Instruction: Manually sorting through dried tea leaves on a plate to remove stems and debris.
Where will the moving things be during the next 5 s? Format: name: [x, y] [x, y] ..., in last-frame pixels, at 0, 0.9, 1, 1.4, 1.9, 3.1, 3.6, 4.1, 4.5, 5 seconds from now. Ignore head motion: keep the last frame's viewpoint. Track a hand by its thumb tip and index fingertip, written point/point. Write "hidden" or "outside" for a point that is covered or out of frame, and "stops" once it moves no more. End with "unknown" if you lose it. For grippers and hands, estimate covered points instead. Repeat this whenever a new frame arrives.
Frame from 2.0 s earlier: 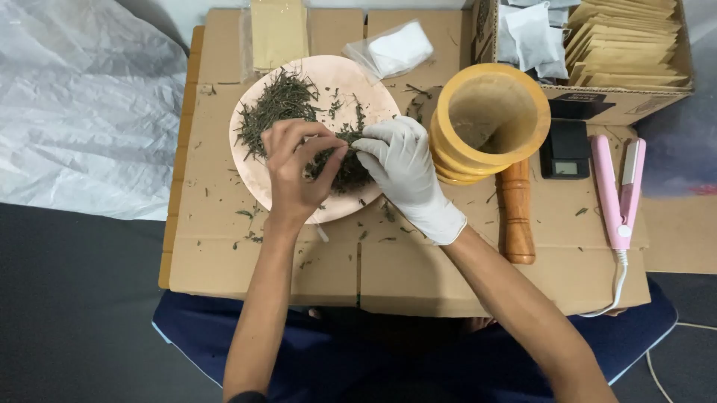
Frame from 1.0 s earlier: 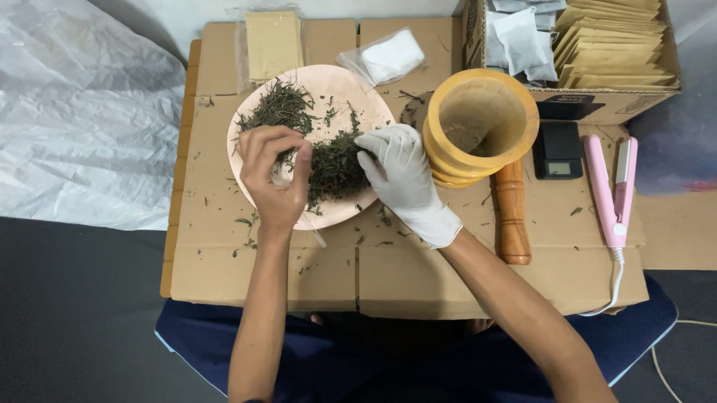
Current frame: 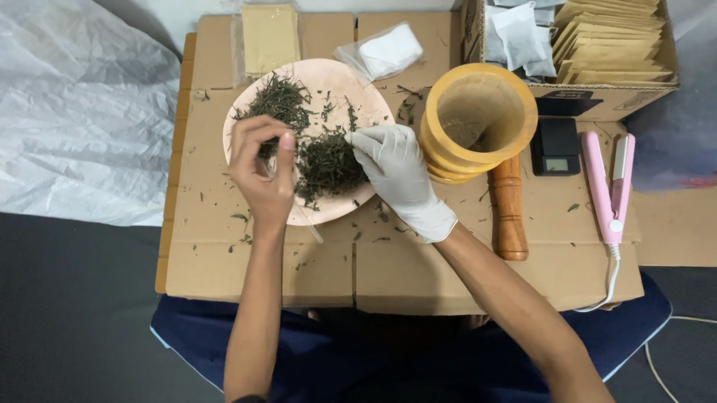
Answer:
thin pale tea stem: hidden hidden hidden hidden hidden [344, 151] [341, 146] [340, 149] [347, 143] [299, 128]
left hand: [287, 131]/[293, 131] [270, 126]/[273, 124] [248, 121]/[251, 116] [233, 122]/[230, 122] [292, 132]/[290, 135] [343, 161]/[334, 151] [329, 145]/[328, 148] [332, 148]/[330, 150] [335, 151]/[331, 144] [281, 124]/[287, 128]
right hand: [355, 145]/[347, 135] [347, 151]/[346, 143] [353, 146]/[345, 130] [363, 147]/[346, 128] [363, 170]/[341, 151] [350, 147]/[353, 143] [348, 144]/[354, 137] [344, 148]/[342, 141] [363, 137]/[364, 131] [363, 138]/[356, 128]

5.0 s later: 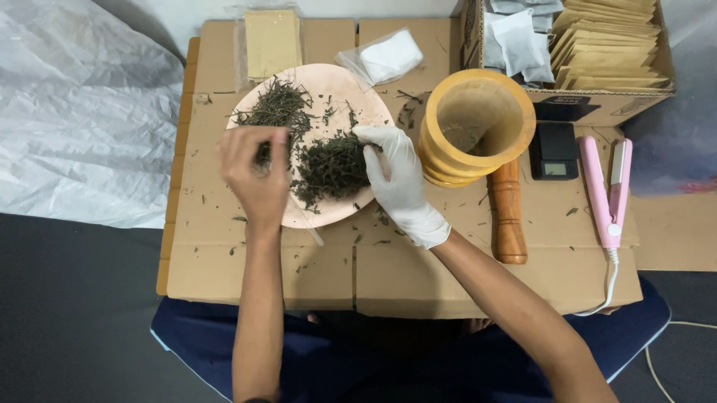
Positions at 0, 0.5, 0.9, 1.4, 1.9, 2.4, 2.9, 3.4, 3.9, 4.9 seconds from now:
thin pale tea stem: [300, 132] [253, 117] [264, 115] [264, 115] [264, 115] [264, 115] hidden hidden hidden hidden
short dried tea stem: hidden hidden hidden [354, 151] [337, 142] [246, 119] [248, 116] hidden hidden hidden
left hand: [283, 129]/[288, 132] [235, 127]/[236, 123] [348, 154]/[339, 142] [348, 149]/[347, 149] [333, 141]/[331, 142] [243, 122]/[242, 123] [244, 121]/[243, 124] [334, 151]/[326, 145] [342, 158]/[339, 157] [335, 150]/[333, 149]
right hand: [363, 142]/[357, 132] [379, 143]/[365, 125] [358, 175]/[348, 133] [358, 156]/[351, 134] [355, 156]/[345, 135] [355, 160]/[343, 150] [354, 167]/[345, 156] [346, 162]/[350, 158] [361, 149]/[359, 149] [367, 147]/[366, 149]

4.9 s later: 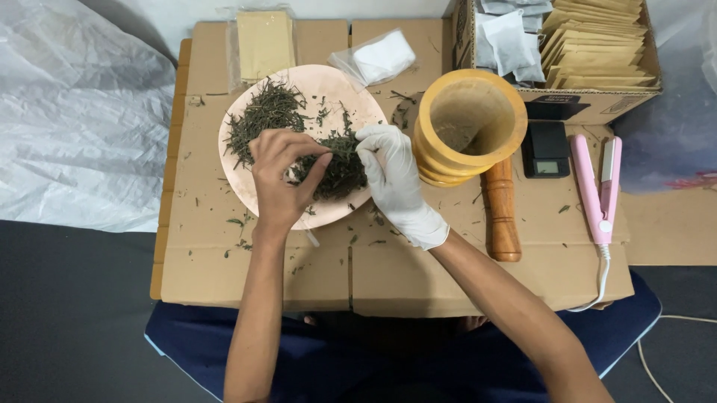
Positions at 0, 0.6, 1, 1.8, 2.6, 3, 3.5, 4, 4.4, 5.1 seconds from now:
short dried tea stem: [343, 151] [345, 158] [341, 160] [340, 155] [248, 124] hidden hidden hidden hidden hidden
short dried tea stem: hidden hidden hidden hidden hidden hidden hidden [337, 157] [306, 138] [246, 124]
left hand: [329, 151]/[327, 151] [336, 158]/[333, 158] [333, 157]/[329, 162] [329, 157]/[325, 151] [244, 128]/[246, 128] [256, 128]/[246, 129] [323, 156]/[314, 152] [330, 156]/[325, 156] [299, 140]/[297, 138] [238, 128]/[240, 129]
right hand: [361, 148]/[361, 150] [359, 154]/[356, 157] [356, 161]/[353, 161] [362, 157]/[361, 153] [354, 174]/[338, 155] [352, 178]/[344, 174] [341, 169]/[342, 167] [338, 160]/[337, 152] [345, 159]/[340, 145] [342, 168]/[335, 141]

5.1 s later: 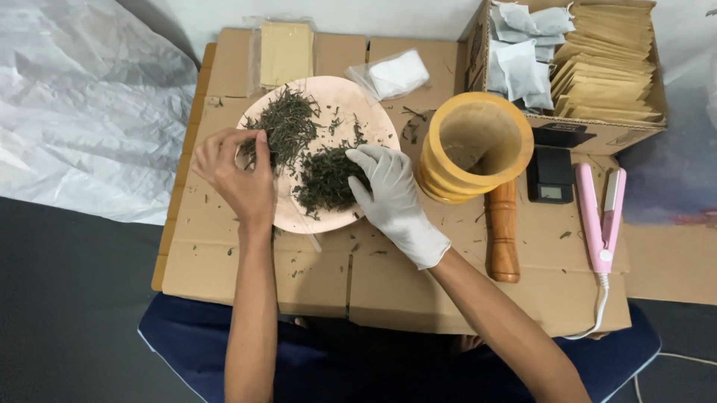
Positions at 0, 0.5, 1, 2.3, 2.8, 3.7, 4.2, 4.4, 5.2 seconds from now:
left hand: [255, 131]/[256, 133] [338, 152]/[333, 149] [331, 149]/[331, 152] [241, 131]/[247, 131] [334, 170]/[332, 158] [348, 166]/[344, 167] [350, 165]/[347, 167] [347, 163]/[344, 166] [354, 168]/[349, 169]
right hand: [350, 178]/[346, 151] [350, 178]/[350, 148] [350, 177]/[351, 145] [358, 170]/[354, 152] [371, 166]/[357, 141] [368, 166]/[356, 138] [357, 169]/[355, 157] [357, 169]/[358, 162] [356, 170]/[357, 165]

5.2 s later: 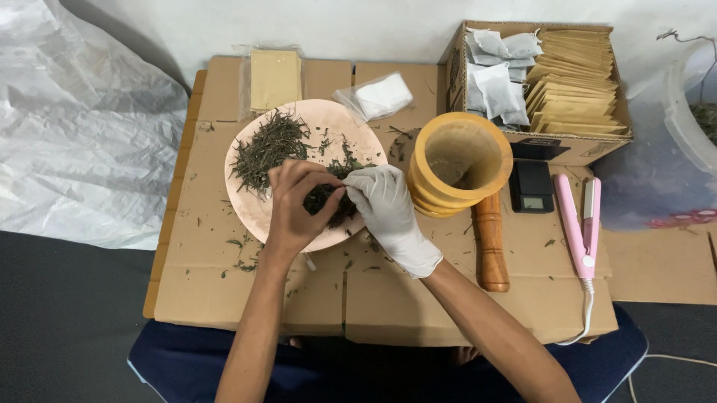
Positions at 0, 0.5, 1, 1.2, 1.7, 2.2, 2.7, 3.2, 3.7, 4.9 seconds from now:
short dried tea stem: [345, 186] [300, 167] [244, 151] [243, 150] hidden hidden hidden hidden hidden hidden
leafy dried tea sprig: hidden hidden hidden hidden hidden [344, 186] [345, 185] [340, 181] [332, 175] [324, 173]
left hand: [343, 186]/[340, 186] [296, 166]/[300, 167] [242, 157]/[243, 157] [238, 159]/[241, 157] [282, 161]/[282, 154] [340, 189]/[335, 187] [340, 184]/[340, 184] [335, 181]/[336, 183] [326, 175]/[329, 177] [314, 169]/[312, 168]
right hand: [346, 187]/[347, 183] [346, 188]/[343, 175] [373, 196]/[347, 168] [361, 206]/[334, 179] [353, 197]/[335, 179] [347, 184]/[344, 180] [352, 183]/[346, 172] [342, 194]/[343, 170] [339, 195]/[345, 169] [342, 187]/[343, 175]

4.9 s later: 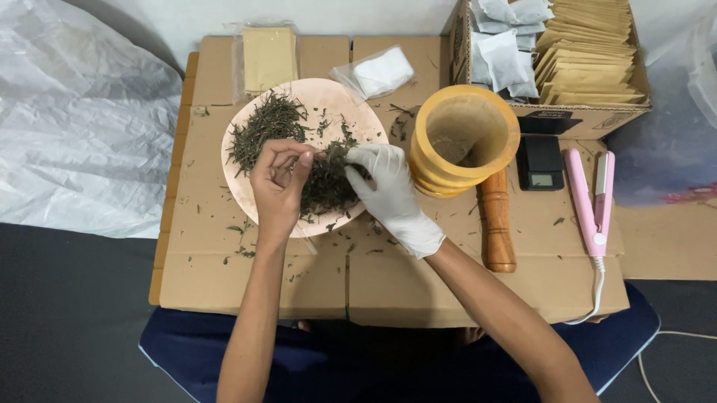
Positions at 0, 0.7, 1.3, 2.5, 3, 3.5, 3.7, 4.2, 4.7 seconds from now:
pile of dried tea leaves: [330, 182] [330, 182] [330, 182] [330, 182] [330, 182] [313, 179] [316, 178] [332, 177] [334, 178]
leafy dried tea sprig: [322, 153] [336, 157] [333, 156] [252, 125] hidden hidden hidden hidden hidden
left hand: [310, 150]/[308, 148] [336, 161]/[331, 154] [329, 161]/[326, 156] [252, 131]/[249, 119] [259, 112]/[241, 103] [278, 121]/[263, 109] [290, 129]/[280, 117] [332, 160]/[331, 152] [330, 161]/[330, 156]
right hand: [342, 168]/[343, 155] [331, 164]/[340, 152] [332, 171]/[331, 146] [359, 167]/[336, 143] [355, 164]/[340, 134] [325, 222]/[307, 168] [326, 199]/[322, 143] [351, 166]/[361, 122] [365, 161]/[348, 137]

